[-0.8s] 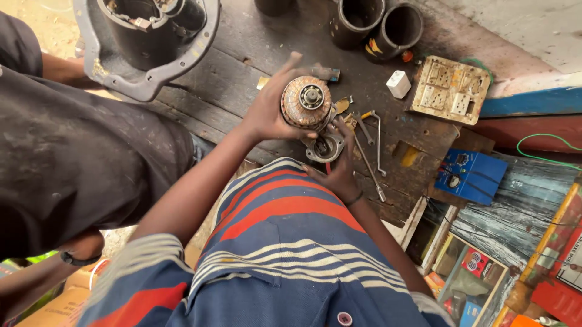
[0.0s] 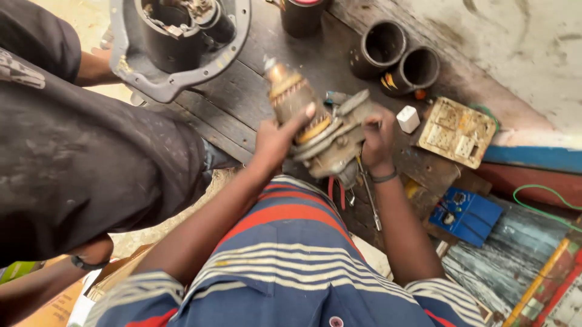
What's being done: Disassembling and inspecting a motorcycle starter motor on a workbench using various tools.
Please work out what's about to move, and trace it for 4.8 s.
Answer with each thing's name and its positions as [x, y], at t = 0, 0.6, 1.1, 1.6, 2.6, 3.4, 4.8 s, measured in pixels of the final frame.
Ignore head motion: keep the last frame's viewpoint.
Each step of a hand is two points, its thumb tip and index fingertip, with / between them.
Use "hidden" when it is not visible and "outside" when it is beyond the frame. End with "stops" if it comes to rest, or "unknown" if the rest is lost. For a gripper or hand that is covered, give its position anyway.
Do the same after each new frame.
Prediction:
starter motor armature with silver housing: [318, 129] [317, 130] [315, 135] [321, 136] [333, 138] [329, 118] [320, 116]
left hand: [306, 110]/[306, 114] [302, 124]/[281, 140] [297, 109]/[282, 110] [307, 169]/[286, 119] [324, 172]/[296, 129] [337, 143]/[293, 106] [300, 114]/[345, 137]
right hand: [368, 117]/[366, 120] [361, 95]/[350, 101] [340, 78]/[327, 97] [323, 83]/[325, 89] [437, 112]/[375, 123] [416, 67]/[363, 86] [390, 72]/[364, 88]

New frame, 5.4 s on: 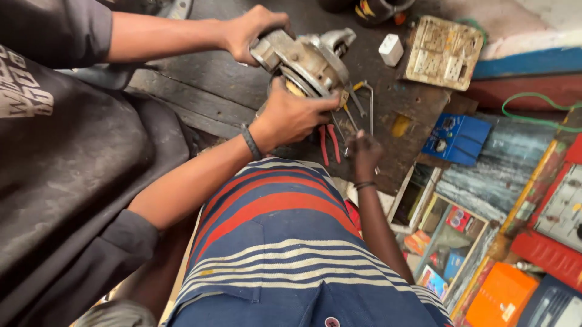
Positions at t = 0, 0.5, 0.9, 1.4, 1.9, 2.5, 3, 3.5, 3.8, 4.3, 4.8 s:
wooden tool drawer: hidden hidden hidden [230, 150] [244, 163] [216, 169] stops
grey metal pliers with worn reddish handle: hidden hidden hidden hidden hidden hidden hidden [257, 181] [317, 220] [378, 204] [358, 218]
left hand: [272, 77]/[325, 85] [260, 61]/[329, 86] unknown
right hand: [356, 130]/[350, 135] [307, 164]/[307, 163] [278, 188]/[285, 191] [265, 190]/[270, 185] [262, 183]/[272, 183] [247, 159]/[247, 157] [251, 161]/[241, 154] [273, 186]/[270, 175] [341, 209]/[331, 204] [366, 196]/[373, 189] [340, 217]/[353, 211]

